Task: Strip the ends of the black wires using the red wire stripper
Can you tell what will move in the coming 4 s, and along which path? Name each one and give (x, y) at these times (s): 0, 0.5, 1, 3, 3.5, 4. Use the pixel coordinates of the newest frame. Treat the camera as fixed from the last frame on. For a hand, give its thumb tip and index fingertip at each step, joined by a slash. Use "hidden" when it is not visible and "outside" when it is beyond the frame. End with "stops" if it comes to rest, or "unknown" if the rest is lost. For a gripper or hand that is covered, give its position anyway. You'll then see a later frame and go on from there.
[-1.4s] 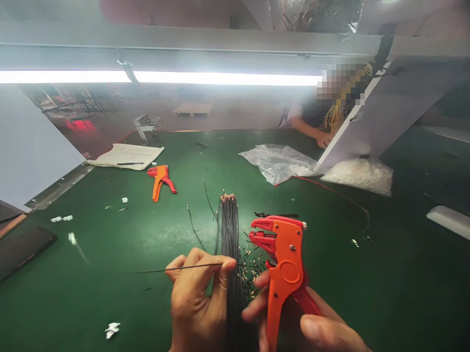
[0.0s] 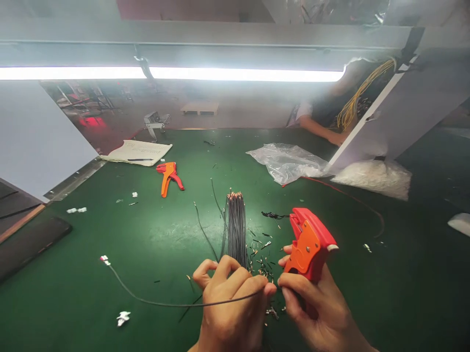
single black wire: (178, 305) (201, 259) (200, 294) (213, 257) (210, 260) (213, 262)
left hand: (262, 277)/(267, 290) (254, 277)/(266, 293) (265, 283)/(276, 297) unknown
right hand: (288, 288)/(278, 289) (285, 289)/(275, 289) (288, 282)/(281, 287) (285, 278)/(279, 280) stops

